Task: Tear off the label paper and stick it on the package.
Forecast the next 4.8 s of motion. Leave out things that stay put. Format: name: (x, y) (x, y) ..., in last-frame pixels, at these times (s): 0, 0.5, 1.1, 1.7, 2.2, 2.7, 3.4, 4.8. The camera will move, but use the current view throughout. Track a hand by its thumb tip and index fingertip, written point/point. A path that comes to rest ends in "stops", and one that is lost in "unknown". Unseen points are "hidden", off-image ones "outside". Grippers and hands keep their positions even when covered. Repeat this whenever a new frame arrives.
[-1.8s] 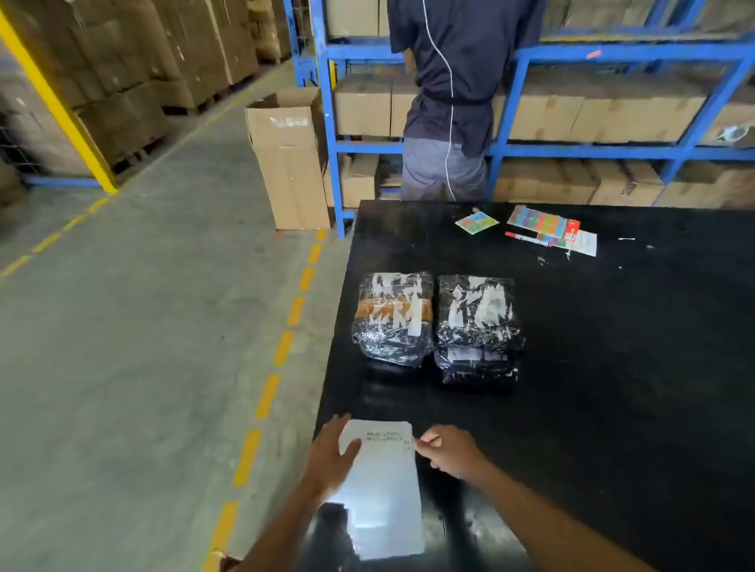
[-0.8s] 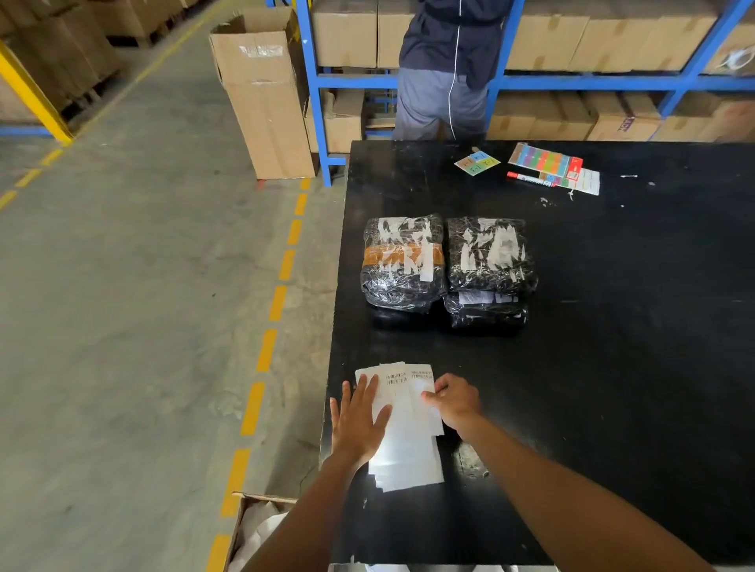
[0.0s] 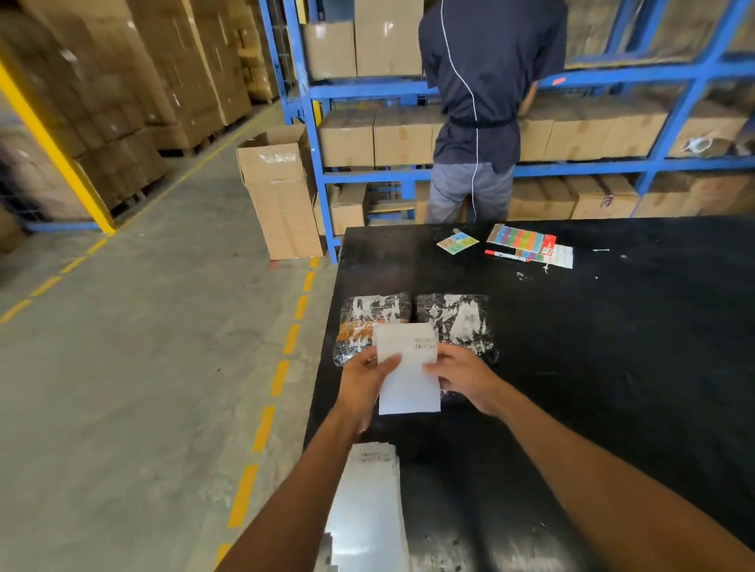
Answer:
white shipping label: (407, 368) (428, 327) (438, 319) (438, 307) (473, 300) (487, 300) (476, 281) (385, 348)
left hand: (401, 359)/(398, 351) (433, 309)/(421, 303) (446, 304)/(433, 293) (449, 292)/(439, 281) (469, 277)/(424, 242) (478, 253)/(471, 259) (461, 252)/(465, 250) (354, 348)/(354, 346)
right hand: (422, 364)/(418, 352) (452, 297)/(444, 294) (467, 289)/(459, 292) (469, 280)/(460, 283) (476, 265)/(471, 270) (472, 267)/(469, 273) (470, 242)/(467, 246) (476, 430)/(464, 442)

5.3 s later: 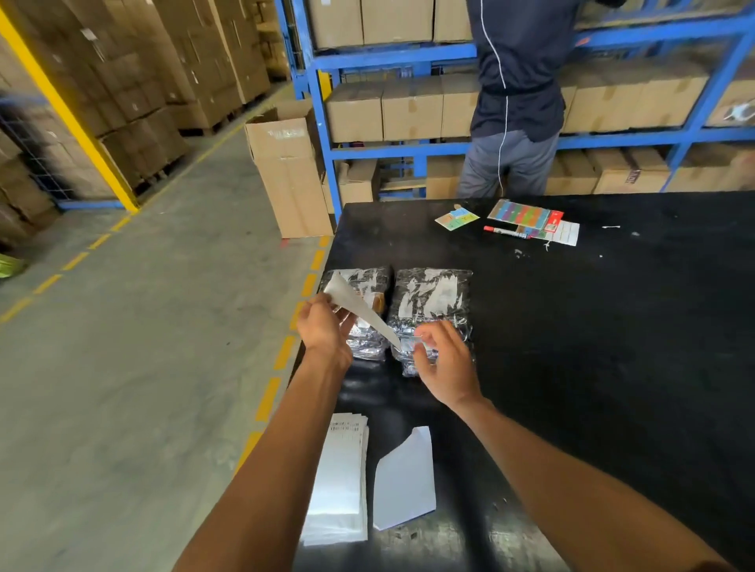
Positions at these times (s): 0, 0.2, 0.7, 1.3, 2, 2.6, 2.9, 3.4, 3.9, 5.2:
white shipping label: (360, 309) (386, 279) (425, 257) (428, 284) (428, 287) (430, 291) (433, 293) (431, 295) (431, 295) (440, 292)
left hand: (331, 300)/(333, 298) (362, 271)/(363, 269) (388, 239)/(391, 240) (398, 283)/(404, 277) (402, 293)/(399, 278) (416, 302)/(410, 275) (424, 292)/(428, 276) (427, 279)/(427, 262) (416, 316)/(412, 278) (420, 294)/(415, 271)
right hand: (420, 345)/(417, 335) (396, 314)/(406, 286) (445, 259)/(447, 258) (447, 296)/(448, 287) (449, 304)/(449, 293) (451, 300)/(450, 286) (448, 290)/(434, 285) (450, 276)/(453, 263) (436, 309)/(453, 282) (465, 277)/(465, 304)

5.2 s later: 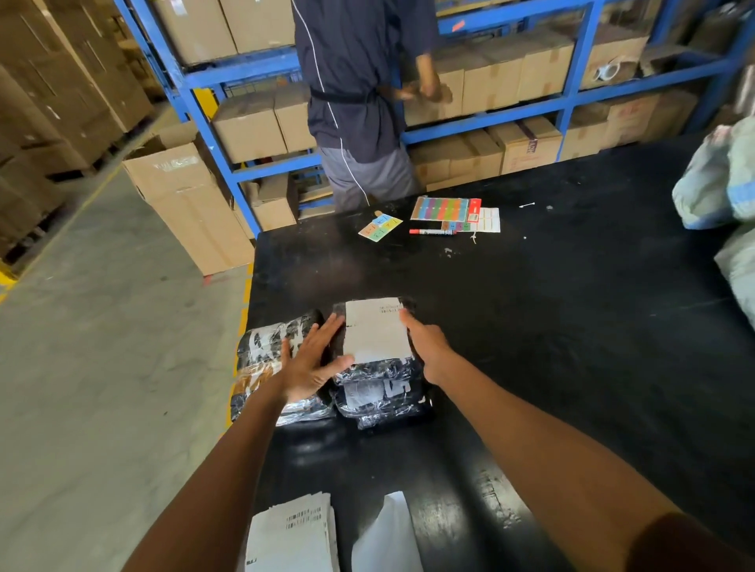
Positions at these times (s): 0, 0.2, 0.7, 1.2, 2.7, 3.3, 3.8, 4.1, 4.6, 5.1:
white shipping label: (376, 329) (420, 332) (494, 356) (487, 351) (500, 341) stops
black plastic-wrapped package: (376, 337) (419, 341) (496, 363) (489, 360) (504, 345) stops
white shipping label: hidden hidden hidden (320, 552) (304, 552) (321, 493) (348, 414) (353, 374) (336, 359) (331, 367)
left hand: (351, 351)/(342, 316) (379, 324)/(368, 305) (408, 354)/(386, 326) (402, 365)/(387, 338) (277, 554)/(263, 525) (276, 553)/(261, 523) (338, 397)/(337, 389) (346, 351)/(345, 346) (331, 330)/(325, 323) (329, 336)/(323, 329)
right hand: (398, 309)/(406, 335) (438, 315)/(433, 337) (514, 331)/(520, 345) (502, 352)/(519, 333) (335, 513)/(331, 519) (335, 473)/(339, 462) (361, 369)/(360, 358) (372, 336)/(370, 325) (373, 314)/(366, 314) (368, 325)/(361, 329)

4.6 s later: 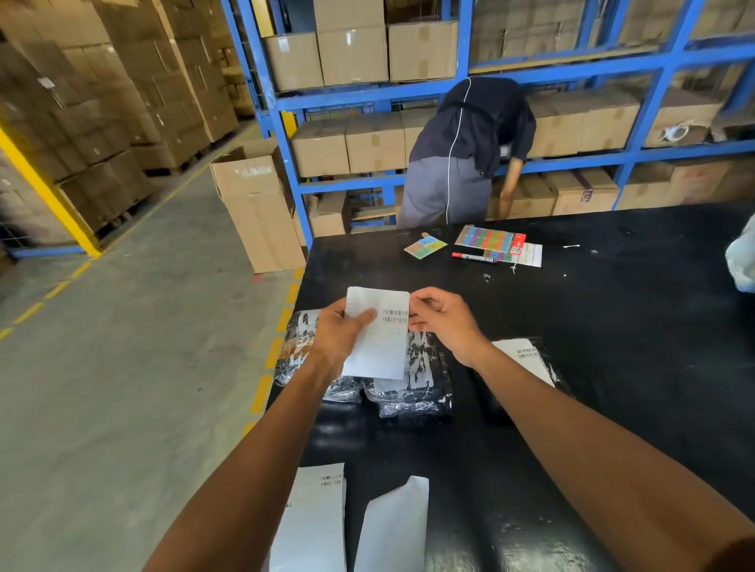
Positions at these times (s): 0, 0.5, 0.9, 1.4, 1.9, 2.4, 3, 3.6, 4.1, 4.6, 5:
white shipping label: (376, 333) (371, 338) (369, 336) (367, 333) (376, 337) (414, 328) (410, 328) (387, 292) (374, 298) (342, 345) (360, 374)
label backing sheet: hidden hidden hidden hidden hidden hidden hidden (402, 299) (442, 307) (389, 490) (405, 515)
left hand: (374, 311)/(370, 305) (372, 315)/(367, 310) (369, 312)/(366, 309) (365, 309)/(360, 306) (374, 313)/(354, 299) (391, 288)/(388, 290) (382, 293)/(386, 293) (369, 288)/(373, 286) (332, 301)/(332, 302) (309, 340)/(309, 339) (328, 349)/(333, 351)
right hand: (412, 304)/(406, 304) (406, 313)/(399, 316) (406, 308)/(399, 310) (403, 303)/(396, 304) (401, 299)/(392, 308) (394, 297)/(390, 303) (397, 301)/(392, 307) (393, 280)/(397, 285) (482, 315)/(466, 301) (428, 470)/(407, 463) (406, 415)/(405, 379)

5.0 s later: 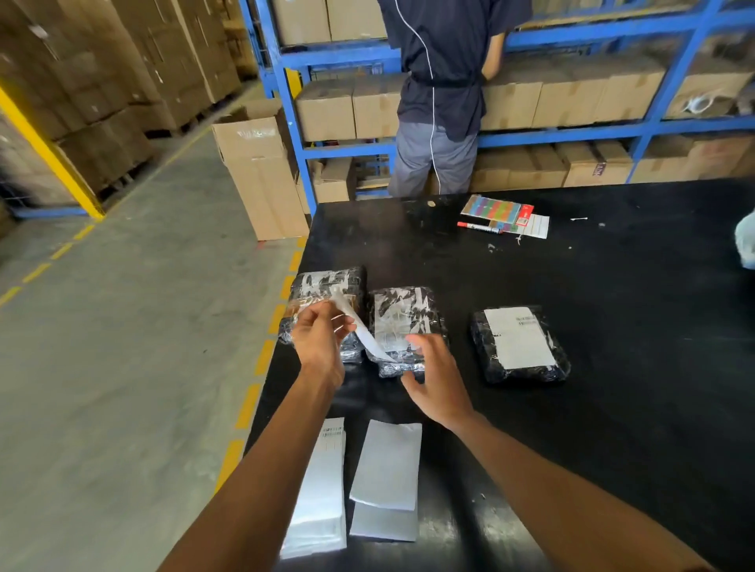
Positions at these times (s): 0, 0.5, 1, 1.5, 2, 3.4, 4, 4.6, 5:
white shipping label: (362, 330) (408, 300) (409, 307) (405, 312) (404, 313) (409, 318) (409, 318) (403, 313) (494, 313)
black plastic-wrapped package: (406, 323) (406, 323) (406, 323) (406, 323) (406, 323) (406, 323) (406, 323) (406, 316) (488, 316)
left hand: (332, 306)/(337, 307) (361, 269)/(377, 277) (385, 305)/(385, 297) (377, 311)/(378, 298) (376, 323)/(377, 300) (408, 302)/(391, 283) (396, 336)/(384, 312) (384, 334)/(383, 314) (431, 354)/(422, 329)
right hand: (406, 372)/(406, 338) (430, 297)/(428, 295) (425, 315)/(424, 304) (418, 324)/(421, 309) (422, 324)/(420, 310) (428, 299)/(424, 284) (430, 320)/(446, 314) (419, 300)/(433, 316) (513, 304)/(508, 322)

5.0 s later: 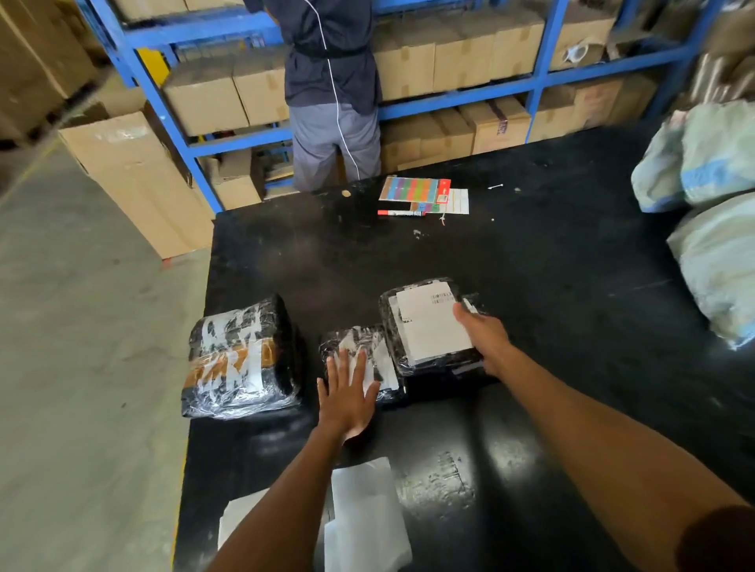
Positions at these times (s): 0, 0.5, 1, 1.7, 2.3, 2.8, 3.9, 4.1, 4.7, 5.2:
white shipping label: (433, 321) (462, 324) (468, 318) stops
black plastic-wrapped package: (428, 327) (456, 329) (462, 328) stops
white shipping label: (248, 519) (248, 519) (248, 519) (268, 541) (260, 447) (285, 353) (276, 315) (278, 322) (266, 328) (259, 337)
left hand: (375, 379)/(361, 351) (375, 380)/(361, 349) (324, 432)/(332, 419) (226, 548)/(218, 517) (238, 436)/(233, 428) (266, 330)/(262, 324) (261, 292)/(258, 285) (265, 294)/(260, 284) (259, 288)/(258, 301) (271, 294)/(271, 296)
right hand: (451, 306)/(449, 325) (486, 303)/(486, 314) (376, 369)/(369, 365) (287, 518)/(302, 511) (280, 424)/(271, 425) (298, 311)/(292, 303) (303, 261)/(290, 271) (303, 261)/(293, 261) (293, 291)/(283, 296) (293, 299)/(287, 308)

